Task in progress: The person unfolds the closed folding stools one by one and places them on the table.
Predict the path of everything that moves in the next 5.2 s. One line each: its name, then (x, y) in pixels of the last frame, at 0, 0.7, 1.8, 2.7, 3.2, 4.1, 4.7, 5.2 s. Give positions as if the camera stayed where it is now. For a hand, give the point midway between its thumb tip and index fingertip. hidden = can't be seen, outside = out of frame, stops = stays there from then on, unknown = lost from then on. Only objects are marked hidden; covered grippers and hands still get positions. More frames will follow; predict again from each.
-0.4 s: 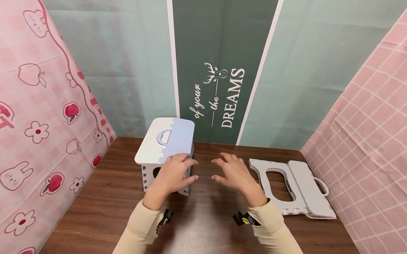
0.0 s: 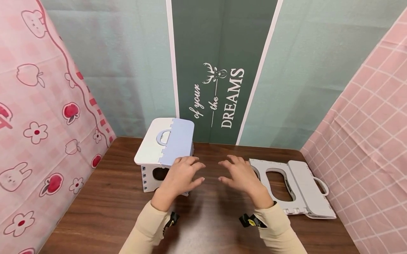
left hand: (207, 174) (222, 184) (239, 191) (248, 195) (253, 198) (261, 203) (265, 206) (265, 208)
right hand: (224, 173) (237, 177) (256, 183) (272, 188) (283, 189) (302, 195) (312, 202) (315, 203)

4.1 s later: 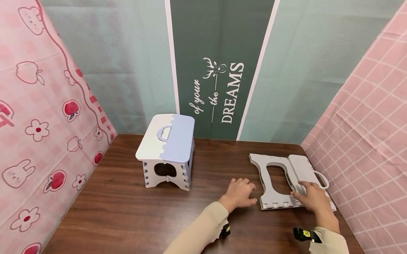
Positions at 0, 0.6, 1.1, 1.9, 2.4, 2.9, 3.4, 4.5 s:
left hand: (262, 197) (265, 200) (266, 202) (272, 201) (271, 205) (269, 206) (267, 205) (260, 196)
right hand: (302, 189) (312, 196) (315, 197) (326, 202) (324, 204) (326, 204) (326, 205) (327, 201)

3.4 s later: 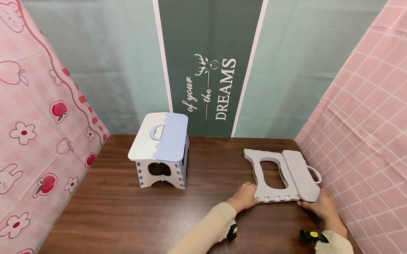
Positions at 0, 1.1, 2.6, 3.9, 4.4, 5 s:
gray folding stool: (283, 176) (282, 171) (280, 160) (271, 155) (267, 154) (258, 152)
left hand: (261, 200) (255, 192) (253, 190) (250, 191) stops
right hand: (318, 198) (319, 194) (317, 174) (304, 164) (296, 162) (282, 158)

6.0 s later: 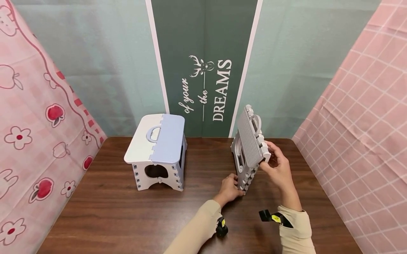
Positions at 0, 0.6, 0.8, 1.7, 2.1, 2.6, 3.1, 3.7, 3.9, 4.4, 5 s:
left hand: (246, 188) (246, 186) (246, 183) (249, 179) stops
right hand: (269, 154) (265, 154) (265, 154) (264, 154) (265, 155) (263, 164) (260, 170) (256, 173) (255, 178) stops

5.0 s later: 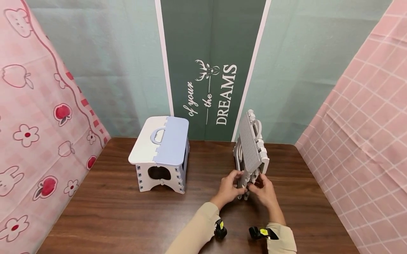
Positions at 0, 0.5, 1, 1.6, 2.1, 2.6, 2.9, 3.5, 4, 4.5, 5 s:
left hand: (250, 184) (245, 183) (244, 183) (241, 184) (239, 184) (238, 183) stops
right hand: (256, 181) (255, 182) (259, 182) (263, 181) (267, 182) (269, 181) (270, 181) stops

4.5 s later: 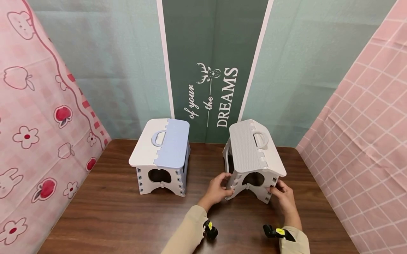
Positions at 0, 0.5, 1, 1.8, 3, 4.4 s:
left hand: (238, 186) (239, 184) (237, 174) (243, 168) (257, 168) (256, 169)
right hand: (274, 186) (274, 186) (280, 183) (287, 175) (272, 166) (269, 170)

